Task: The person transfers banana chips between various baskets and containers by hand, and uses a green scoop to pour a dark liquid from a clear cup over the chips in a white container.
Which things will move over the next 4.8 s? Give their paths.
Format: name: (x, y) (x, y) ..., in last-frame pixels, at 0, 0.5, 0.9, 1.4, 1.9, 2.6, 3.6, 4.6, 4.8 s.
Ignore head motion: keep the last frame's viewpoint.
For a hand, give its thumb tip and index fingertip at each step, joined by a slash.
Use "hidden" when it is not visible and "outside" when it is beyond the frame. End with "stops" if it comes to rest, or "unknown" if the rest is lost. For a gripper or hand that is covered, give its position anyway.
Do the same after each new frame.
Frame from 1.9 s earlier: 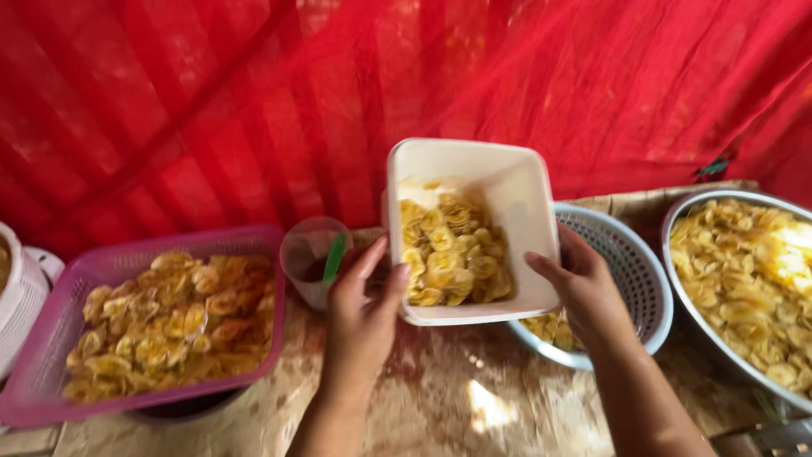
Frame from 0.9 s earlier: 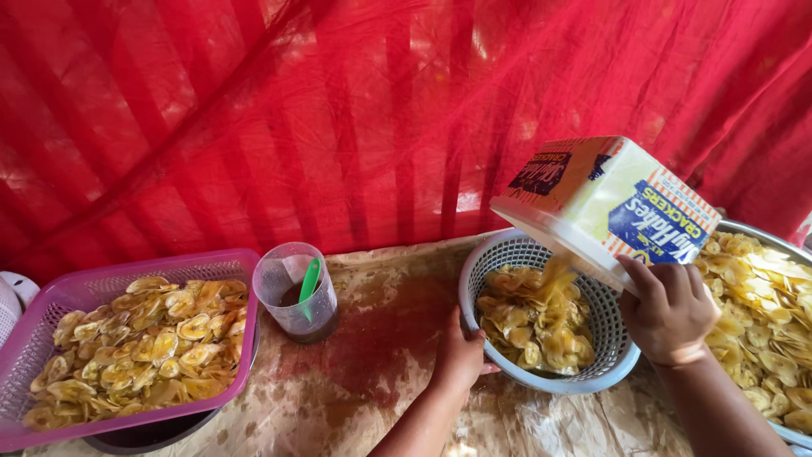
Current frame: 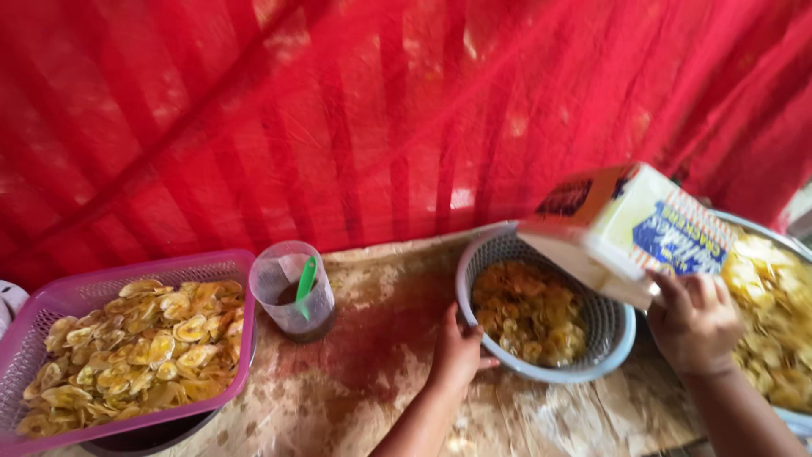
white square plastic cracker tub: (624, 232) (613, 221) (410, 341) (408, 347) (402, 333) stops
handful of banana chips: hidden hidden hidden hidden hidden (761, 320) (808, 335) (396, 353) (398, 354)
left hand: (479, 336)/(461, 311) (422, 313)/(413, 296) (320, 363)/(314, 332) (346, 366)/(328, 340) (337, 363)/(317, 336) (342, 354)/(323, 329) (346, 347)/(329, 323) stops
right hand: (670, 304)/(656, 284) (658, 268)/(687, 242) (481, 334)/(487, 307) (695, 273)/(719, 262) (740, 307)/(791, 288) (731, 333)/(767, 285) (799, 309)/(801, 304) (394, 330)/(399, 293) (550, 250)/(562, 224)

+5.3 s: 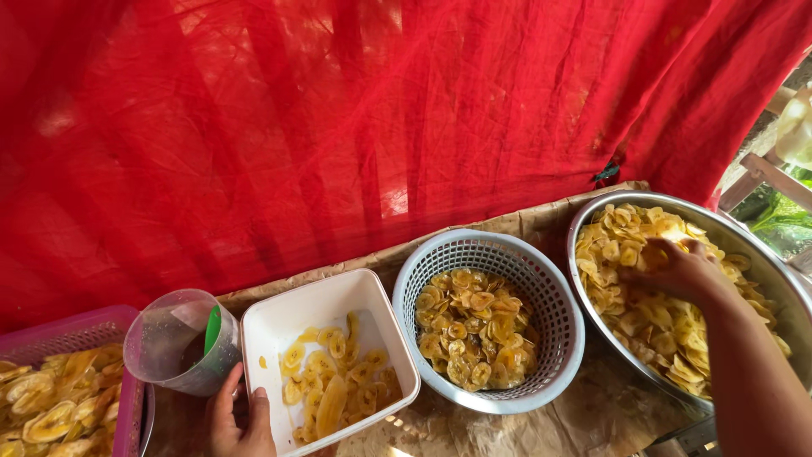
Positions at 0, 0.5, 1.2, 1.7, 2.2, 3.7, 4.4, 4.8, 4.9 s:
handful of banana chips: hidden (651, 287) (680, 290) (736, 275) (541, 232) (327, 369) stops
right hand: (629, 281)/(652, 242) (637, 298)/(664, 266) (660, 295)/(702, 267) (715, 273)/(730, 258) (530, 251)/(520, 204) (658, 335)/(675, 286) (634, 332)/(663, 290) (638, 331)/(665, 290) (645, 327)/(669, 294)

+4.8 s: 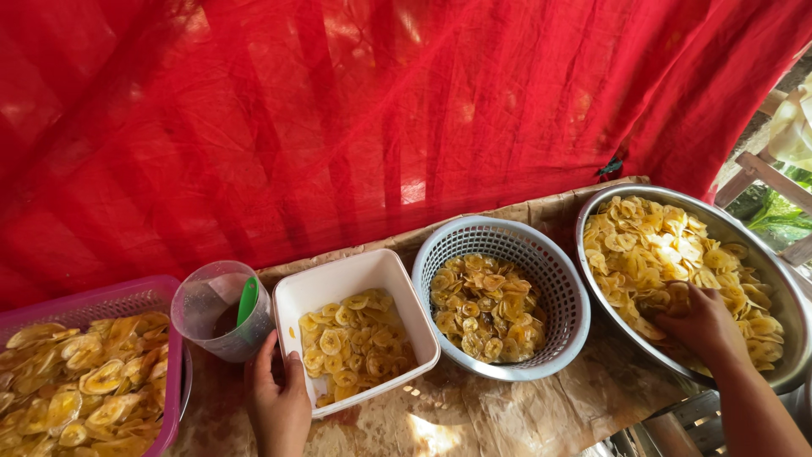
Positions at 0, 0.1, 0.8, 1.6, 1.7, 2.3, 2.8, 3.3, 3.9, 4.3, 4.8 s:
green plastic scoop: (247, 302) (247, 302) (247, 302) (247, 302) (247, 302) (251, 317) (241, 317) (259, 299) (373, 303) (369, 286) (239, 322)
handful of banana chips: (670, 302) (672, 301) (641, 225) (344, 357) (344, 357) hidden hidden hidden hidden hidden hidden
left hand: (296, 355)/(276, 333) (296, 356)/(276, 333) (295, 357)/(277, 335) (295, 362)/(270, 336) (290, 363)/(269, 339) (187, 303)/(183, 298) (194, 291)/(199, 284) (194, 295)/(197, 291) stops
right hand: (654, 317)/(681, 278) (661, 313)/(685, 282) (649, 213)/(642, 203) (354, 297)/(341, 281) (330, 296)/(313, 276) (254, 297)/(252, 281) (259, 310)/(260, 304) (304, 279)/(305, 285) (411, 299)/(409, 295) (419, 281)/(416, 276) (262, 307)/(256, 296)

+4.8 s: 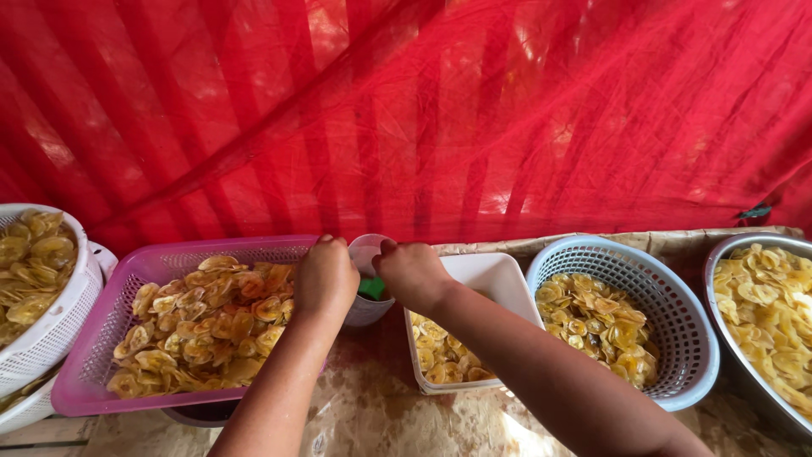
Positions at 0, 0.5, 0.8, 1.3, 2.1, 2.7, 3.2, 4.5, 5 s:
green plastic scoop: (372, 287) (381, 285) (409, 269) (500, 302) (368, 297) (389, 278) (499, 269) (430, 315) (430, 315)
clear plastic cup: (368, 282) (368, 290) (375, 290) (382, 287) (369, 288) (373, 288) (402, 298) stops
left hand: (343, 258)/(343, 255) (343, 261)/(343, 259) (342, 261)/(342, 258) (343, 260)/(342, 259) (340, 264)/(341, 259) (339, 261)/(340, 257) (337, 257)/(337, 254) (412, 336)/(406, 321) (410, 336)/(402, 314)
right hand: (391, 279)/(387, 268) (404, 270)/(402, 267) (457, 258)/(454, 264) (534, 310)/(529, 299) (380, 288)/(367, 280) (428, 257)/(426, 264) (535, 264)/(526, 264) (532, 336)/(539, 300) (540, 345)/(545, 301)

